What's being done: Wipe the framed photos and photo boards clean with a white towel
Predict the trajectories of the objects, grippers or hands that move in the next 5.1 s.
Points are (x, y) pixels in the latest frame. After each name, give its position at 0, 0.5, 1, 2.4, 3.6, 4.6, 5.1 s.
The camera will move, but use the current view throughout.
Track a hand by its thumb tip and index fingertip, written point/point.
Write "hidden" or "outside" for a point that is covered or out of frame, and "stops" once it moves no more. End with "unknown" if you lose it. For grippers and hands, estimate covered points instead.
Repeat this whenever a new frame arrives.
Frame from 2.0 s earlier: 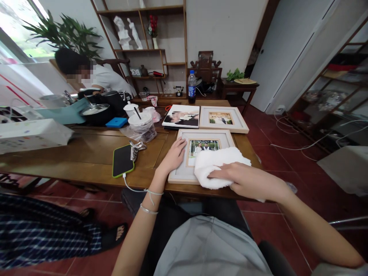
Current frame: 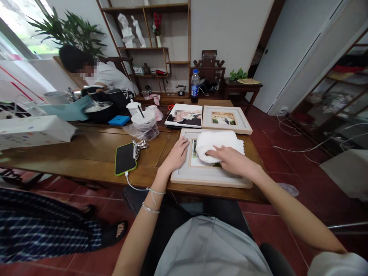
white towel: (217, 146) (218, 154) (217, 136) (213, 155) (211, 162) (202, 122) (229, 135)
right hand: (225, 160)/(206, 155) (229, 169)/(207, 162) (220, 149)/(204, 143) (218, 168)/(199, 168) (220, 179)/(202, 178) (212, 140)/(194, 132) (234, 144)/(219, 141)

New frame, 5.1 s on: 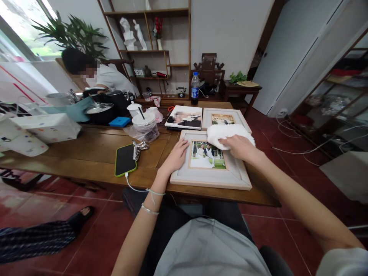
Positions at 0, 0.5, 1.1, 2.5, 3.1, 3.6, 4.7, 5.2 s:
white towel: (228, 136) (201, 135) (242, 135) (224, 151) (225, 149) (223, 149) (223, 147) (225, 138)
right hand: (233, 145)/(218, 142) (206, 147)/(192, 143) (251, 140)/(239, 128) (230, 167)/(212, 157) (228, 163)/(210, 159) (230, 165)/(211, 156) (230, 163)/(211, 154) (225, 150)/(209, 144)

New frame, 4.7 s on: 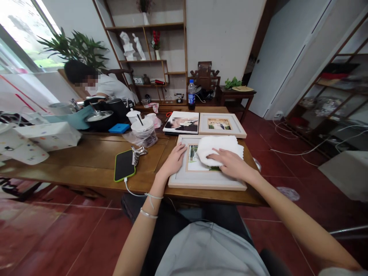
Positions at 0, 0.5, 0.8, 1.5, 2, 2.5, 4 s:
white towel: (219, 150) (220, 141) (222, 163) (220, 142) (215, 154) (214, 143) (207, 173)
right hand: (225, 165)/(207, 157) (220, 153)/(206, 147) (226, 178)/(207, 173) (220, 155)/(206, 150) (221, 167)/(203, 162) (217, 155)/(203, 150) (217, 188)/(196, 185)

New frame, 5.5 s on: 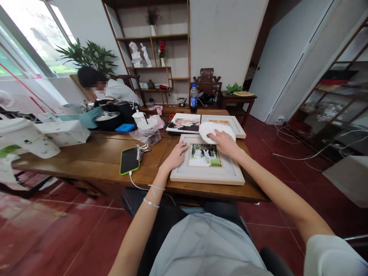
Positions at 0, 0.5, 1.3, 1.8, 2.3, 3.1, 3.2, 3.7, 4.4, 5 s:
white towel: (216, 132) (208, 161) (209, 136) (204, 170) (208, 150) (230, 160) (215, 163) (192, 124) (225, 137) (198, 137)
right hand: (221, 143)/(208, 137) (220, 172)/(202, 174) (211, 146)/(199, 143) (215, 182)/(195, 183) (210, 164)/(195, 158) (237, 176)/(219, 175) (227, 176)/(207, 172) (204, 136)/(190, 131) (231, 145)/(218, 144) (204, 145)/(191, 142)

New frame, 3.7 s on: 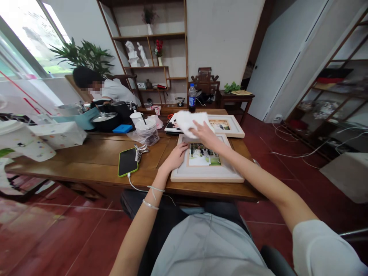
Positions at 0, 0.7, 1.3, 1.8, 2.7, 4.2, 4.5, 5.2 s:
white towel: (191, 123) (225, 137) (198, 137) (228, 138) (217, 144) (213, 140) (215, 169) (212, 136)
right hand: (204, 135)/(189, 131) (231, 144)/(218, 144) (204, 145)/(191, 142) (232, 145)/(219, 143) (226, 155)/(209, 148) (220, 151)/(204, 147) (226, 183)/(203, 178) (217, 148)/(201, 143)

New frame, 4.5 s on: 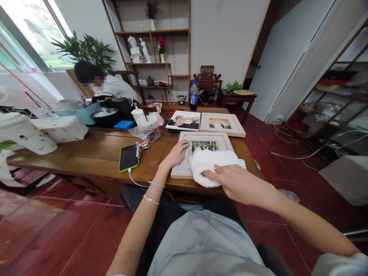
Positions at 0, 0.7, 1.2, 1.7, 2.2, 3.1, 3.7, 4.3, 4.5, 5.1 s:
white towel: (216, 166) (213, 134) (209, 169) (211, 138) (207, 166) (211, 142) (203, 163) (232, 160) (212, 162) (237, 161)
right hand: (226, 180)/(204, 175) (217, 146)/(202, 141) (218, 182)/(197, 179) (217, 147)/(202, 144) (210, 177)/(193, 175) (209, 155)/(198, 151) (205, 176)/(192, 171) (235, 173)/(219, 171) (211, 177)/(198, 172) (242, 173)/(226, 174)

